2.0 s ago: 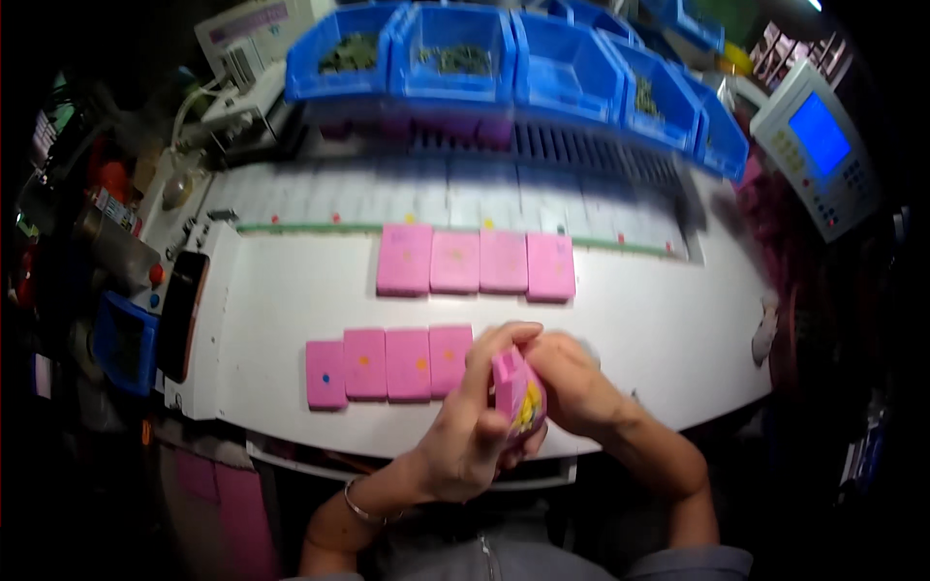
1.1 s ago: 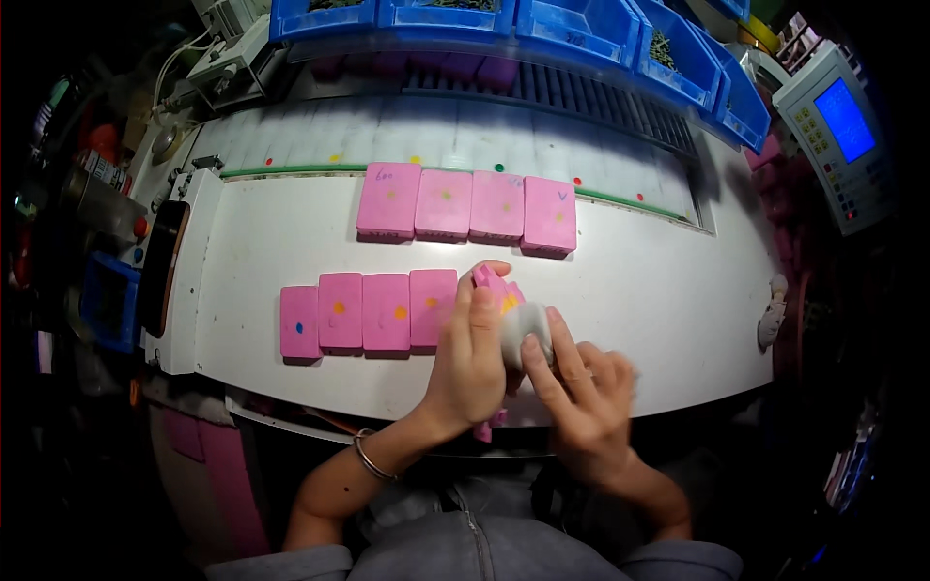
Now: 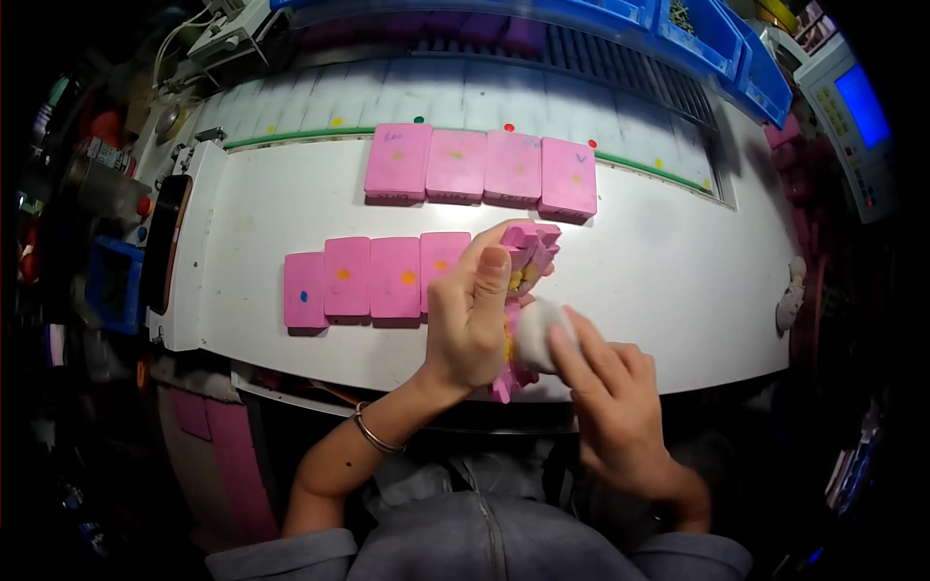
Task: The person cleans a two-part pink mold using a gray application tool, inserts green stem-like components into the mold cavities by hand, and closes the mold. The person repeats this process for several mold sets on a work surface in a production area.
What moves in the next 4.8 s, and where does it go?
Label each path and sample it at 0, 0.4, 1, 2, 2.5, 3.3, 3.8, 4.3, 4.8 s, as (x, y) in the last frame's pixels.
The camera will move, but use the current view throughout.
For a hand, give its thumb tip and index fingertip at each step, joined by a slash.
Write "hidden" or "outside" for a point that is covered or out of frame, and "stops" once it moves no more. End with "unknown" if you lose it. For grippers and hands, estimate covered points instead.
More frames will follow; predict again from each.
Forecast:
pink two-part mold: (523, 290) (631, 313) (270, 265) (223, 72) hidden hidden hidden hidden hidden
pink two-part mold: (440, 261) (440, 261) (440, 261) (477, 264) (483, 293) (482, 352) (484, 359) (447, 403) (480, 418)
gray cloth powder pouch: (546, 336) (615, 289) stops
green stem-like wax piece: hidden hidden hidden hidden (473, 266) (497, 326) (506, 334) (528, 336) (520, 366)
left hand: (508, 244)/(532, 226) (498, 284)/(558, 258) (492, 304)/(517, 242) (481, 280)/(453, 214) (438, 244)/(503, 261) (466, 278)/(524, 339) (469, 271)/(520, 361) (445, 333)/(498, 344) (513, 391)/(520, 362)
right hand: (585, 406)/(554, 334) (570, 376)/(594, 279) (509, 324)/(519, 265) (477, 318)/(508, 183) (497, 385)/(524, 339) (527, 314)/(529, 294) (516, 339)/(520, 328) (563, 343)/(547, 318) (533, 389)/(535, 366)

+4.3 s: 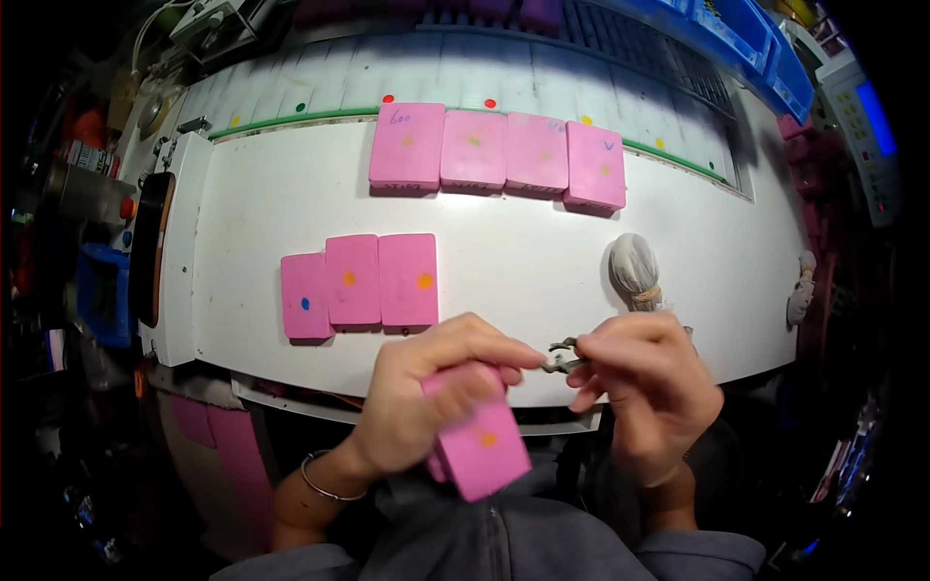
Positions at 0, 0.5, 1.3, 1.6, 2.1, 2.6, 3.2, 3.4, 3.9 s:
pink two-part mold: (477, 433) (508, 446) (496, 450) (488, 437) (486, 427) (434, 379) (483, 392) (590, 401) (535, 331)
gray cloth powder pouch: (636, 279) (636, 279) (636, 279) (636, 279) (636, 279) (636, 279) (636, 279) (636, 279) (661, 297)
green stem-like wax piece: (564, 356) (555, 388) (559, 424) (552, 407) (523, 396) (467, 329) hidden hidden hidden
left hand: (481, 369)/(527, 360) (546, 415)/(556, 386) (548, 424)/(563, 394) (536, 419)/(546, 398) (511, 404)/(524, 396) (472, 336)/(466, 323) (376, 283)/(489, 219) (548, 388)/(593, 252) (487, 245)/(542, 246)
right hand: (598, 360)/(588, 338) (564, 409)/(575, 394) (558, 415)/(577, 391) (548, 412)/(572, 389) (554, 400)/(556, 453) (490, 334)/(491, 353) (537, 276)/(507, 306) (567, 248)/(531, 299) (656, 348)/(663, 286)

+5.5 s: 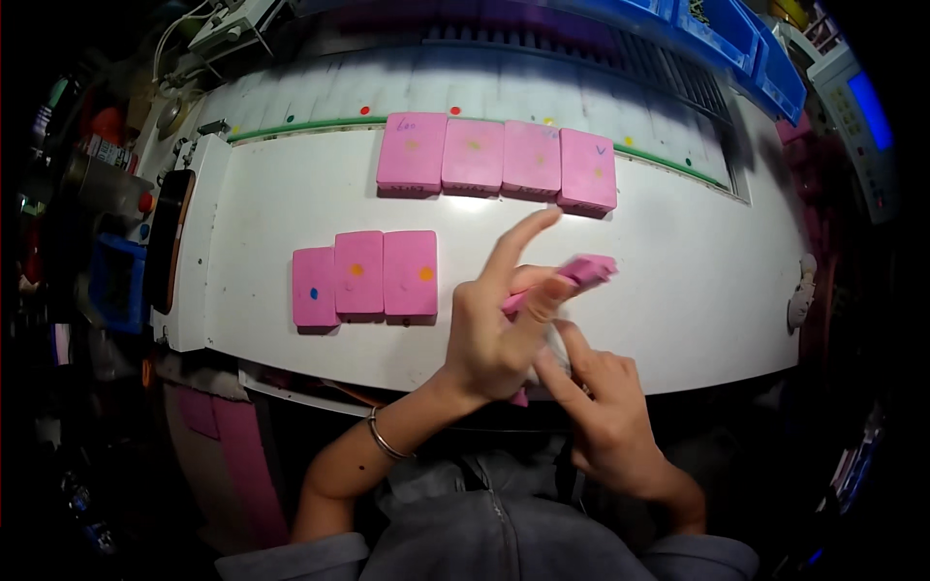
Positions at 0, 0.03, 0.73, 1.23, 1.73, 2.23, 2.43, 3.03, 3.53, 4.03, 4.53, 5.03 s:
pink two-part mold: (559, 290) (559, 286) (504, 335) (225, 76) (227, 75) hidden hidden hidden hidden hidden hidden hidden
pink two-part mold: (410, 273) (410, 273) (410, 273) (403, 283) (428, 262) (478, 305) (473, 311) (485, 338) (479, 341) (474, 344) (455, 377) (483, 400)
gray cloth powder pouch: (554, 352) (546, 353) (613, 330) stops
green stem-like wax piece: hidden hidden hidden hidden hidden (476, 286) (479, 282) (499, 337) (514, 335) (525, 331) (584, 354) (555, 370)
left hand: (547, 273)/(538, 221) (551, 275)/(542, 225) (528, 349)/(543, 277) (250, 75)/(251, 88) (348, 126)/(334, 102) (443, 260)/(498, 271) (429, 247)/(514, 270) (469, 291)/(516, 354) (473, 267)/(529, 351) (482, 257)/(538, 348) (454, 264)/(513, 317) (530, 380)/(539, 346)
right hand: (590, 408)/(553, 338) (590, 411)/(547, 341) (515, 364)/(528, 318) (421, 334)/(417, 240) (443, 309)/(469, 194) (473, 369)/(552, 309) (478, 429)/(462, 408) (531, 311)/(532, 303) (523, 345)/(529, 330) (530, 338)/(538, 328) (577, 365)/(585, 336) (565, 382)/(570, 352)

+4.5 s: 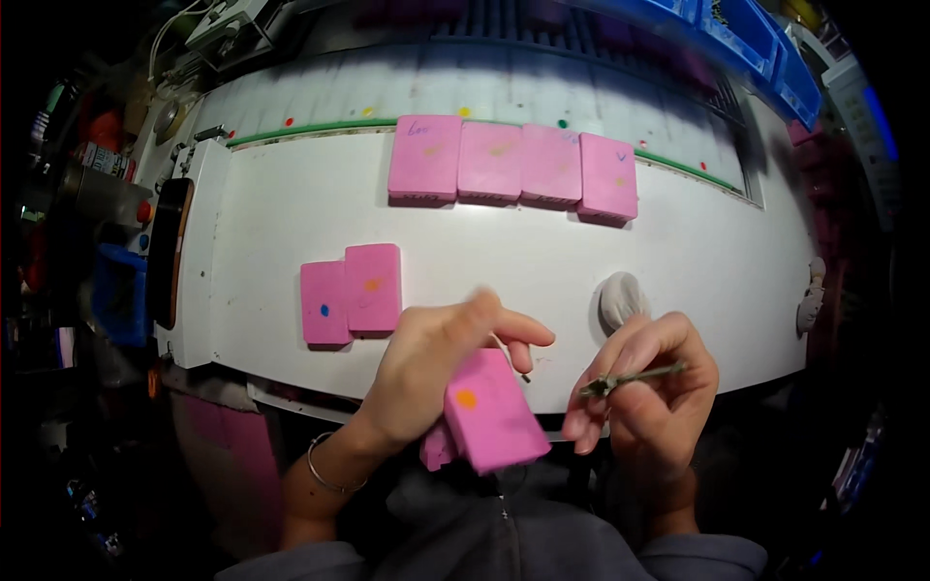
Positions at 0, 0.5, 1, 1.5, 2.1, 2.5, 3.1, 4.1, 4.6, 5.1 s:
pink two-part mold: (490, 411) (521, 438) (515, 441) (484, 415) (385, 408) (369, 347) (636, 474) (568, 351) (571, 374) (570, 389)
gray cloth powder pouch: (623, 304) (623, 304) (623, 304) (623, 304) (623, 304) (623, 304) hidden (591, 317) (574, 319) (541, 366)
green stem-like wax piece: (618, 382) (586, 396) (561, 403) (515, 371) (434, 302) hidden hidden hidden hidden hidden
left hand: (485, 289)/(540, 337) (559, 404)/(573, 373) (556, 409)/(564, 379) (512, 381)/(522, 370) (465, 319)/(452, 300) (329, 222)/(424, 212) (534, 314)/(600, 277) (518, 270)/(548, 252) (540, 279)/(551, 247) (536, 282)/(536, 223)
right hand: (611, 393)/(619, 364) (594, 406)/(602, 378) (577, 408)/(595, 382) (557, 389)/(563, 425) (464, 304)/(480, 310) (428, 20)/(430, 16) (620, 256)/(551, 288) (602, 401)/(585, 335) (605, 402)/(575, 331) (586, 446)/(537, 382)

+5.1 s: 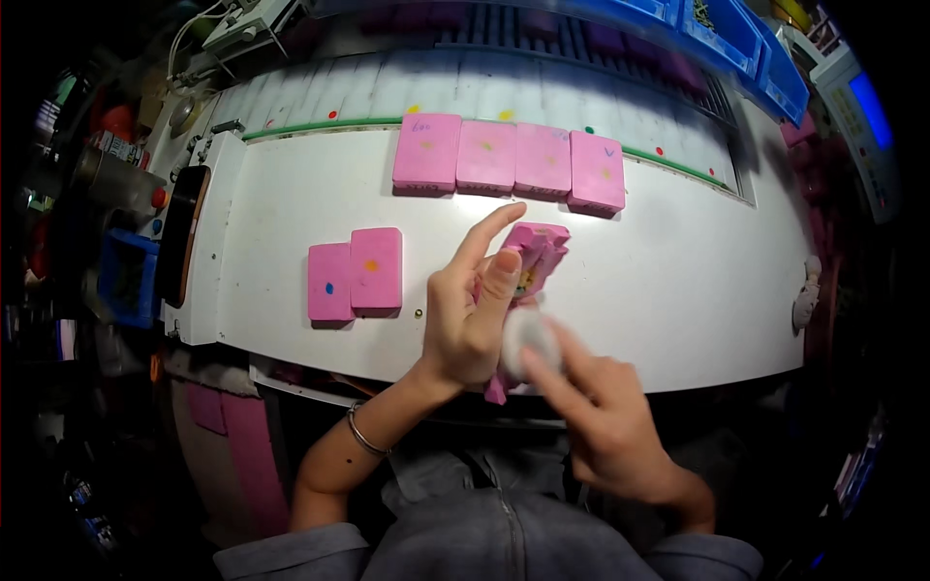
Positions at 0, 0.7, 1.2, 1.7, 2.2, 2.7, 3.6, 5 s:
pink two-part mold: (526, 290) (494, 313) (229, 98) (247, 76) (227, 81) hidden hidden hidden
pink two-part mold: (376, 267) (376, 267) (376, 267) (380, 278) (466, 263) (466, 289) (539, 337) (528, 362)
gray cloth powder pouch: (530, 346) (612, 285) stops
green stem-like wax piece: hidden hidden hidden hidden hidden (454, 275) (543, 318) (593, 334)
left hand: (520, 255)/(524, 210) (527, 345)/(531, 268) (260, 101)/(292, 103) (268, 90)/(251, 92) (456, 263)/(486, 289) (425, 240)/(472, 257) (528, 265)/(554, 330) (530, 269)/(577, 350)
right hand: (575, 427)/(524, 355) (517, 344)/(523, 298) (395, 326)/(407, 226) (399, 318)/(392, 231) (447, 335)/(493, 226) (478, 339)/(482, 305) (562, 326)/(562, 309) (575, 348)/(579, 336)

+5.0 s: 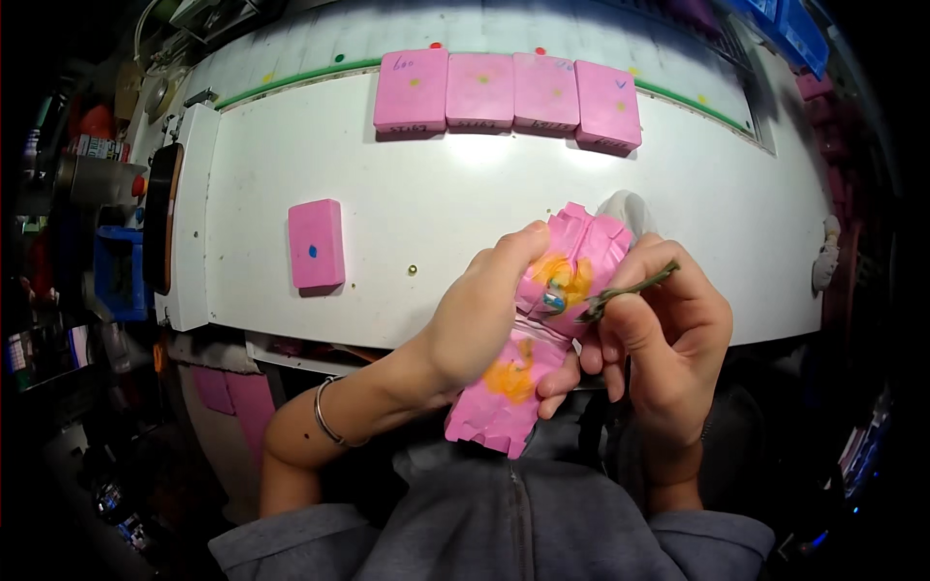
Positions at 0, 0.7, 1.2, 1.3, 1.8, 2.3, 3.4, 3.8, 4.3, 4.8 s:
pink two-part mold: (541, 328) (536, 386) (517, 381) (523, 377) (518, 374) (455, 314) (525, 277) (528, 269) (537, 257) (540, 239)
gray cloth powder pouch: (625, 214) (625, 214) (625, 214) (625, 214) (625, 214) (625, 214) (619, 246) (562, 251) (571, 256) (601, 281)
green stem-like wax piece: (618, 295) (631, 353) (617, 350) (616, 347) (550, 328) (484, 259) hidden hidden hidden hidden
left hand: (539, 216)/(598, 312) (599, 364)/(617, 326) (578, 358)/(596, 320) (583, 356)/(597, 321) (558, 347)/(571, 330) (493, 270)/(503, 240) (476, 174)/(548, 160) (506, 185)/(538, 168) (518, 180)/(547, 166) (516, 185)/(528, 130)
right hand: (597, 311)/(601, 297) (619, 356)/(641, 328) (615, 349)/(638, 315) (618, 357)/(649, 323) (583, 352)/(579, 338) (515, 259)/(507, 269) (627, 313)/(638, 236) (593, 320)/(562, 270) (590, 330)/(554, 277) (607, 363)/(581, 291)

